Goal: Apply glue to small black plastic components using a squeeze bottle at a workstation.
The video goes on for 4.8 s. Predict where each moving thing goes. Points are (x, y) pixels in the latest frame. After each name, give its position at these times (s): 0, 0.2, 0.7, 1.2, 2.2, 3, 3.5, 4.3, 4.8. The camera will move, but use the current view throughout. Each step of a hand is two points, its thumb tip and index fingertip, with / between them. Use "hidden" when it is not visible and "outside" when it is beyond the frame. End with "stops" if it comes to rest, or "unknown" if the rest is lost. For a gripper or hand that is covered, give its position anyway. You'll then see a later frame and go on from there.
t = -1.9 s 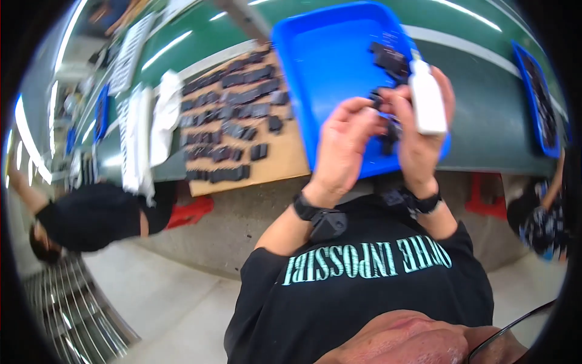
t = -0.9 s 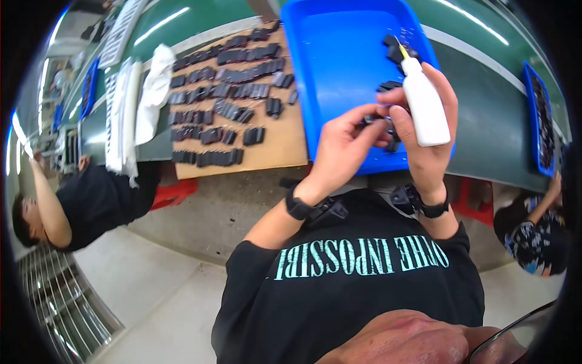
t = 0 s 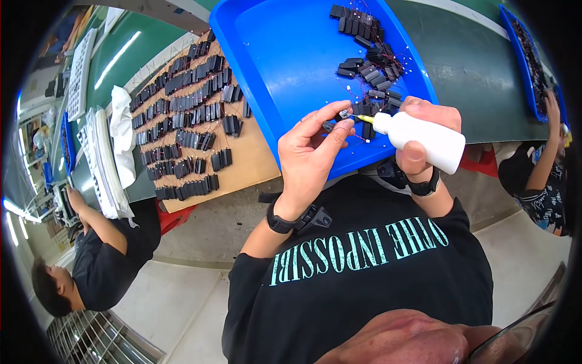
white squeeze glue bottle: (423, 141) (421, 137) (421, 136) (422, 136) (409, 163) (396, 157) (396, 157) (393, 160) (423, 183)
small black wired components: (338, 119) (338, 119) (339, 119) (340, 120) (329, 131) (326, 134) (325, 135) (322, 138) (266, 195)
left hand: (348, 125)/(346, 102) (349, 125)/(345, 102) (350, 125)/(346, 102) (350, 128)/(346, 104) (337, 136)/(334, 114) (336, 139)/(335, 118) (336, 139)/(334, 118) (333, 143)/(331, 122) (274, 196)/(268, 177)
right hand: (404, 151)/(419, 103) (398, 144)/(404, 105) (398, 139)/(400, 108) (402, 139)/(406, 107) (398, 182)/(405, 125) (372, 175)/(392, 121) (375, 171)/(392, 119) (374, 173)/(389, 122) (438, 200)/(421, 146)

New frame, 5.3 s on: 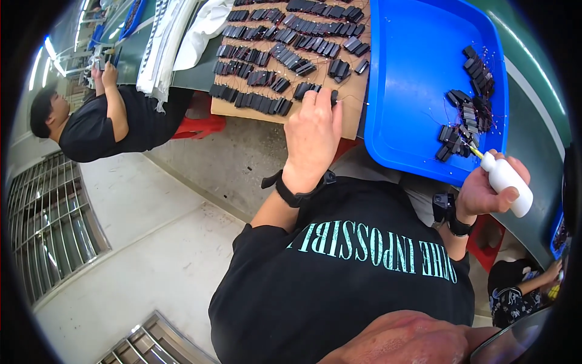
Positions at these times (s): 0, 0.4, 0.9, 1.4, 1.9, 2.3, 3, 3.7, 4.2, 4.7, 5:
white squeeze glue bottle: (507, 185) (510, 180) (511, 178) (510, 175) (531, 176) (538, 170) (520, 221) (531, 175) (520, 206) stops
left hand: (340, 106)/(330, 94) (343, 113)/(334, 93) (342, 103)/(341, 88) (343, 104)/(340, 92) (419, 88)/(415, 71) (494, 62)/(490, 57) (479, 104)/(479, 99) (478, 82)/(465, 64) (470, 102)/(469, 91) (471, 105)/(467, 100) (467, 104)/(466, 99)
right hand: (515, 192)/(511, 158) (517, 186)/(513, 153) (516, 182)/(513, 150) (516, 179)/(512, 146) (535, 181)/(531, 153) (547, 179)/(536, 149) (530, 232)/(520, 190) (542, 185)/(532, 155) (533, 216)/(519, 177) (533, 219)/(519, 180) (532, 220)/(518, 182)

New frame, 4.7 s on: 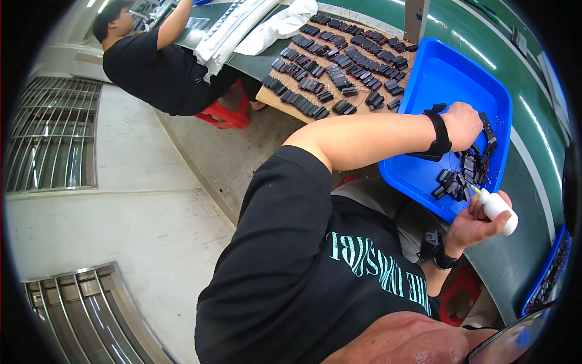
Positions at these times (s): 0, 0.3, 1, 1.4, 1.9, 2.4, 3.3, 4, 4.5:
white squeeze glue bottle: (499, 212) (499, 213) (498, 212) (503, 198) (492, 170) (489, 173) (490, 174) (490, 173) (482, 172)
bunch of small black wired components: hidden hidden (471, 127) (449, 138) (448, 136) (448, 136) (451, 138) (449, 137) (446, 142)
left hand: (465, 136)/(463, 134) (462, 137)/(462, 135) (480, 125)/(484, 129) (461, 147)/(465, 140) (459, 145)/(464, 137) (459, 144)/(464, 136) (462, 146)/(467, 139) (460, 145)/(465, 138) (454, 150)/(460, 137)
right hand: (510, 216)/(498, 190) (509, 217)/(497, 192) (511, 215)/(499, 192) (513, 200)/(509, 181) (489, 172)/(494, 160) (484, 169)/(493, 163) (484, 165)/(493, 163) (486, 166)/(493, 163) (477, 168)/(485, 161)

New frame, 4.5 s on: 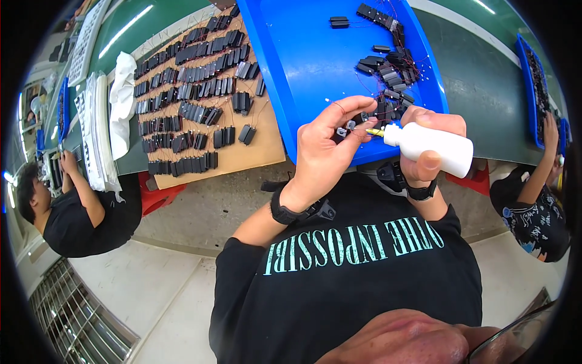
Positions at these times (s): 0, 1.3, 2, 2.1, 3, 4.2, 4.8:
white squeeze glue bottle: (433, 149) (424, 147) (421, 148) (421, 148) (414, 162) stops
left hand: (370, 126)/(368, 100) (362, 127)/(363, 101) (359, 127)/(360, 98) (363, 129)/(359, 95) (362, 129)/(350, 91) unknown
right hand: (422, 161)/(428, 117) (411, 158)/(419, 115) (410, 161)/(419, 116) (410, 160)/(418, 117) (403, 191)/(409, 131) (404, 169)/(412, 122) (400, 174)/(412, 126)

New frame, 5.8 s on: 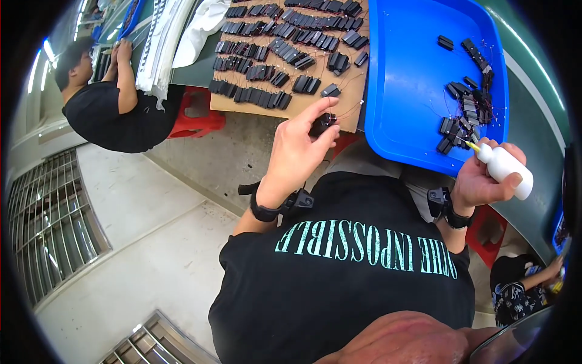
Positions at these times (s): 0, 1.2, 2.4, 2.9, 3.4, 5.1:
white squeeze glue bottle: (507, 170) (521, 160) (527, 152) (529, 181) (519, 166) (516, 156)
bunch of small black wired components: (322, 124) (358, 88) stops
pair of small black wired components: (446, 42) (446, 42) (454, 51) (463, 102) (453, 114) (453, 117)
left hand: (338, 132)/(334, 110) (370, 96)/(368, 68) (460, 53)/(454, 52) (482, 114)/(476, 108) (468, 121)/(469, 107) (466, 120)/(469, 107)
right hand: (520, 175)/(505, 142) (526, 164)/(517, 135) (538, 157)/(522, 132) (536, 188)/(531, 155) (519, 173)/(520, 145) (514, 150)/(515, 136)

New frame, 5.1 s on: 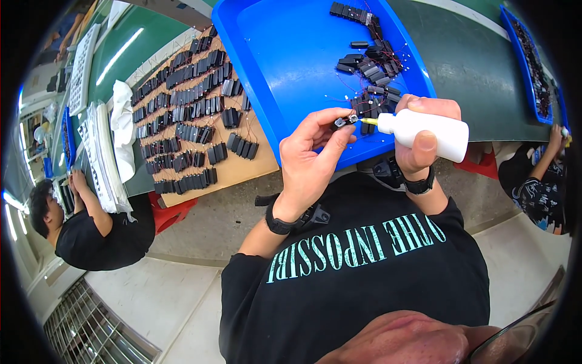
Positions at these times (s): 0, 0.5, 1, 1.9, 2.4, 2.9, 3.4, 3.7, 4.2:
white squeeze glue bottle: (427, 134) (426, 138) (428, 142) (417, 143) (419, 143) (425, 145) (399, 167) (383, 167) (380, 172)
pair of small black wired components: (346, 121) (344, 123) (342, 124) (342, 123) (343, 123) (348, 122) (341, 125) (330, 134) (326, 142)
left hand: (348, 130)/(346, 110) (347, 132)/(343, 114) (344, 133)/(340, 115) (348, 133)/(343, 113) (348, 132)/(345, 112) (353, 133)/(350, 113) (347, 135)/(342, 116) (343, 137)/(335, 119) (336, 140)/(328, 124)
right hand: (417, 135)/(419, 103) (416, 141)/(418, 108) (422, 148)/(421, 110) (402, 151)/(414, 110) (402, 150)/(414, 109) (409, 151)/(420, 111) (368, 184)/(386, 159) (360, 178)/(356, 151) (370, 174)/(350, 162)

